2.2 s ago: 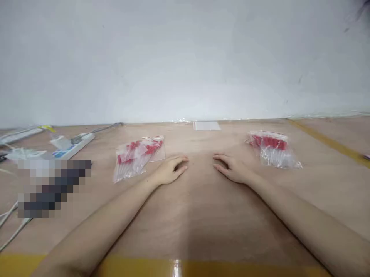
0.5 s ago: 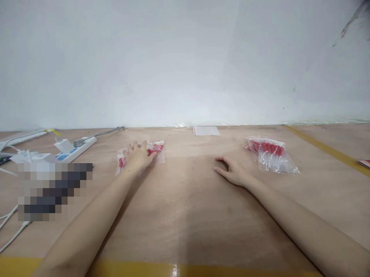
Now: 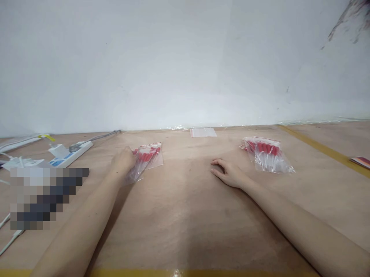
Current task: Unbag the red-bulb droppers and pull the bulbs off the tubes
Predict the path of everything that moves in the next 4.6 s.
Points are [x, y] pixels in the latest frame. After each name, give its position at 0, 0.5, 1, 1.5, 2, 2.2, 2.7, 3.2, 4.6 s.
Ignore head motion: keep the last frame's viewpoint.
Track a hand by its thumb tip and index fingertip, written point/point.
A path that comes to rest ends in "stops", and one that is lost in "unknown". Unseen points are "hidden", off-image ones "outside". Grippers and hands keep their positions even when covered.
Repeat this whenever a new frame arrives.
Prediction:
clear zip bag: [134, 160] [183, 155] [193, 166] [193, 170] [192, 170] [192, 172] [191, 170] [190, 170] [183, 166]
left hand: [138, 153]/[130, 154] [173, 152]/[178, 147] [193, 159]/[197, 158] [197, 166]/[198, 168] [196, 165]/[197, 166] [197, 165]/[197, 167] [192, 164]/[197, 161] [187, 177]/[186, 160] [177, 165]/[173, 155]
right hand: [213, 169]/[211, 165] [211, 149]/[205, 157] [202, 166]/[202, 160] [199, 171]/[199, 167] [196, 166]/[201, 168] [197, 167]/[202, 170] [202, 168]/[200, 166] [202, 181]/[197, 172] [201, 167]/[199, 162]

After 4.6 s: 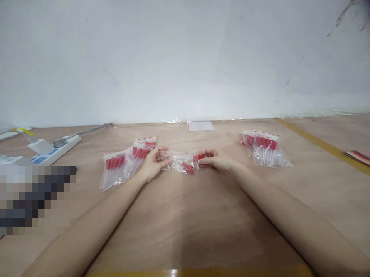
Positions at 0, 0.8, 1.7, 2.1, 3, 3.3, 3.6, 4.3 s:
clear zip bag: [180, 163] [176, 160] [178, 160] [176, 159] [188, 170] [187, 169] [187, 169] [174, 166]
bunch of red-bulb droppers: [193, 158] [207, 155] stops
bunch of red-bulb droppers: [184, 165] [178, 164] [180, 164] [179, 162] [193, 174] [196, 172] [197, 169] [233, 136]
left hand: [173, 160]/[169, 150] [167, 158]/[167, 151] [169, 158]/[168, 150] [169, 160]/[167, 148] [183, 169]/[178, 152] [181, 169]/[176, 152] [178, 170]/[175, 152] [164, 170]/[164, 149]
right hand: [199, 162]/[196, 157] [207, 162]/[205, 149] [203, 158]/[201, 158] [205, 161]/[201, 156] [201, 187]/[194, 173] [203, 175]/[196, 174] [202, 174]/[194, 172] [237, 136]/[235, 134]

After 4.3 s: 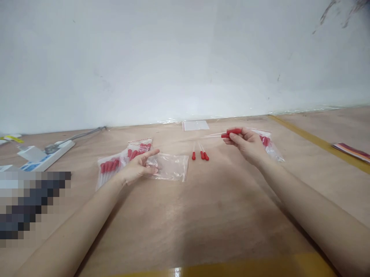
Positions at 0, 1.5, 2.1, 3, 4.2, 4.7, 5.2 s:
clear zip bag: [169, 167] [171, 168] [158, 141] stops
clear zip bag: [131, 157] [131, 157] [132, 163] hidden [178, 185] [178, 188] [173, 189]
bunch of red-bulb droppers: [225, 135] [209, 151] stops
left hand: [159, 172]/[159, 151] [171, 164]/[169, 160] [145, 144]/[133, 142] unknown
right hand: [229, 135]/[227, 133] [200, 179]/[193, 174] [212, 158]/[209, 158] [207, 158]/[205, 157] [189, 176]/[196, 168] [190, 177]/[195, 178] [190, 177]/[193, 174]

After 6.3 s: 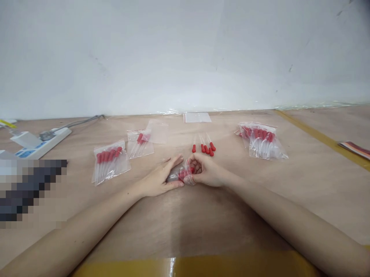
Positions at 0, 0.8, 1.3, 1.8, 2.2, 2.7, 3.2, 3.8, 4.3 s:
clear zip bag: [179, 172] [173, 167] [172, 167] [173, 170] [171, 171] [171, 172] [172, 173] [170, 172] [162, 179]
bunch of red-bulb droppers: [186, 172] [205, 129] [188, 144] stops
bunch of red-bulb droppers: hidden [173, 173] [173, 173] [173, 173] [173, 173] [176, 178] [180, 175] [214, 139] [199, 142]
left hand: [183, 184]/[183, 154] [174, 185]/[175, 159] [169, 167]/[171, 160] [173, 176]/[180, 168] [175, 180]/[182, 167] [174, 181]/[178, 159] [175, 180]/[180, 161] [171, 185]/[178, 170] [162, 168]/[159, 162]
right hand: [186, 181]/[188, 168] [207, 132]/[210, 132] [185, 147]/[186, 147] [189, 170]/[185, 169] [184, 178]/[189, 167] [184, 184]/[185, 174] [188, 182]/[187, 172] [223, 136]/[219, 133] [200, 148]/[192, 146]

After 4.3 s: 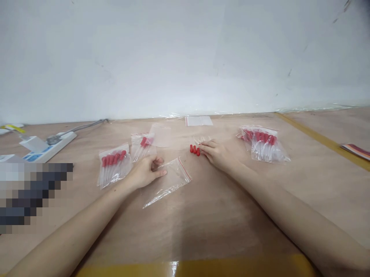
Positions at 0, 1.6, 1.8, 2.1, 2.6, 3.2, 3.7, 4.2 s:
clear zip bag: [167, 182] [162, 142] stops
clear zip bag: [143, 146] [125, 122] [147, 132] [167, 157] [175, 161] [173, 160] [171, 162] [174, 163]
left hand: [167, 171]/[163, 165] [108, 101]/[107, 104] [136, 115]/[136, 116] [168, 155]/[168, 155] [186, 172]/[179, 168] [176, 164]/[175, 168] [174, 164]/[174, 167] [174, 169]/[180, 166]
right hand: [203, 151]/[196, 149] [204, 153]/[206, 149] [205, 153]/[205, 151] [203, 156]/[204, 152] [192, 164]/[190, 161] [187, 162]/[182, 163] [180, 164]/[182, 169] [179, 166]/[179, 170]

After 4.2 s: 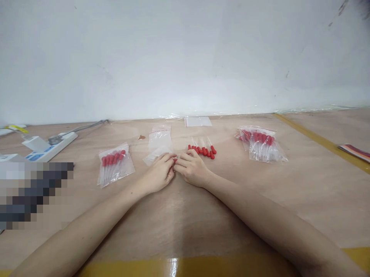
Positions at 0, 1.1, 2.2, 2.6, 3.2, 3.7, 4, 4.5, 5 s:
clear zip bag: [172, 162] [169, 168] [171, 165] [165, 164] [159, 165] [159, 165] [160, 166] [163, 171] [164, 172]
bunch of red-bulb droppers: hidden hidden [179, 163] [182, 163] [205, 130] [181, 147] stops
bunch of red-bulb droppers: hidden hidden hidden [170, 166] [159, 168] [159, 168] [164, 168] [167, 173] [167, 172]
left hand: [172, 168]/[178, 165] [161, 176]/[168, 162] [159, 170]/[166, 160] [144, 166]/[156, 161] [138, 166]/[148, 164] [137, 166]/[149, 165] [138, 169]/[150, 153] [156, 172]/[159, 164] [156, 169]/[161, 161]
right hand: [177, 166]/[178, 170] [172, 178]/[175, 168] [182, 165]/[180, 162] [186, 166]/[189, 162] [207, 134]/[205, 128] [185, 153]/[180, 154] [187, 158]/[181, 159] [171, 179]/[171, 174] [174, 172]/[175, 175]

